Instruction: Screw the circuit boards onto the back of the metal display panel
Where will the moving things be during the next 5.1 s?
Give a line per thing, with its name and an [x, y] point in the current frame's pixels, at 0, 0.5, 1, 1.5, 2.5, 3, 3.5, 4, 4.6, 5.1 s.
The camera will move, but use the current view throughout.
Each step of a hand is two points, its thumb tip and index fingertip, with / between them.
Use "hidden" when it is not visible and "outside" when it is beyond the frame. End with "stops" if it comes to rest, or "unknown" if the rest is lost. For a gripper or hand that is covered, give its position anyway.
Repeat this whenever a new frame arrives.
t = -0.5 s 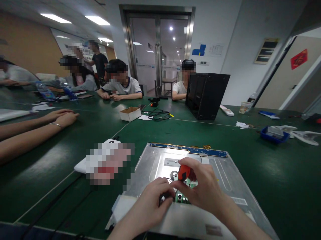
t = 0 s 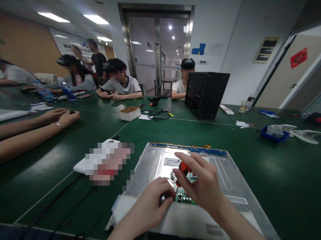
right hand: [177, 169]/[175, 158] [181, 172]/[185, 162] [182, 175]/[187, 164] [181, 176]/[184, 163] [182, 177]/[179, 163] [184, 178]/[177, 162] [183, 179]/[176, 164] [181, 177]/[182, 164] stops

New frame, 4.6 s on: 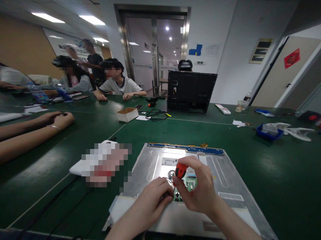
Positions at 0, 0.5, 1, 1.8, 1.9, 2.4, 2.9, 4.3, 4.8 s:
right hand: [179, 178]/[177, 164] [178, 176]/[176, 162] [177, 178]/[175, 161] [176, 179]/[173, 163] [174, 177]/[174, 164] [174, 179]/[172, 165] [175, 178]/[173, 165] [172, 179]/[172, 161] [178, 180]/[172, 161]

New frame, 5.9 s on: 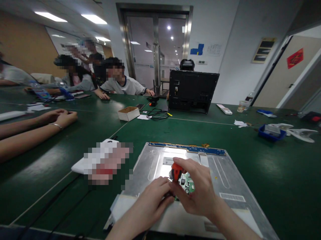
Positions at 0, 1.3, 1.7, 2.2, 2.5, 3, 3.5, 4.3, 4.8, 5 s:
orange and black screwdriver: [176, 173] [182, 173] [180, 173] [176, 171] [177, 174] [178, 174] [179, 174] [183, 174] [192, 162] [206, 152]
left hand: [171, 196]/[176, 197] [170, 199]/[175, 198] [169, 198]/[173, 199] [173, 197]/[177, 197] [171, 196]/[176, 196] [171, 196]/[176, 196] [170, 197]/[176, 199] [169, 199]/[174, 200] [166, 198]/[172, 194] [166, 190]/[169, 187]
right hand: [176, 181]/[172, 163] [179, 177]/[180, 162] [177, 178]/[177, 163] [179, 180]/[174, 159] [176, 180]/[172, 163] [176, 179]/[173, 163] [174, 178]/[177, 163] [178, 177]/[182, 161] [190, 160]/[199, 149] [205, 148]/[218, 146]

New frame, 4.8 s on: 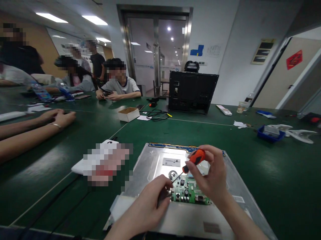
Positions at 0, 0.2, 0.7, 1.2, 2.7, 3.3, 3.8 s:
orange and black screwdriver: [191, 163] [206, 153] [219, 154] [222, 156] [224, 157] stops
left hand: [166, 199]/[172, 194] [165, 191]/[169, 188] [174, 163]/[172, 160] [175, 157]/[178, 160] [203, 173]/[204, 177] [201, 175]/[205, 177] [201, 177]/[205, 179]
right hand: [190, 161]/[199, 151] [204, 149]/[217, 147] [218, 140]/[219, 150] [223, 141]/[222, 151] stops

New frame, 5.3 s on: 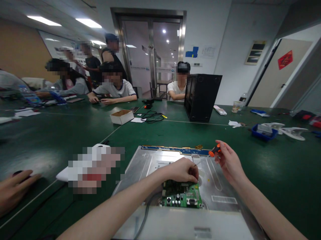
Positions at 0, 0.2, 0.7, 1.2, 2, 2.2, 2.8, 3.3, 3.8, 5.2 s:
orange and black screwdriver: [213, 153] [212, 153] [214, 152] [215, 159] [207, 159] [207, 158] [206, 158] [205, 157] stops
right hand: [219, 142]/[215, 143] [220, 142]/[218, 146] [213, 147]/[212, 137] [220, 158]/[218, 145] [209, 156]/[205, 143] [207, 155]/[204, 143] [211, 156]/[207, 144] [204, 157]/[203, 146] [201, 156]/[201, 144] [202, 156]/[204, 143]

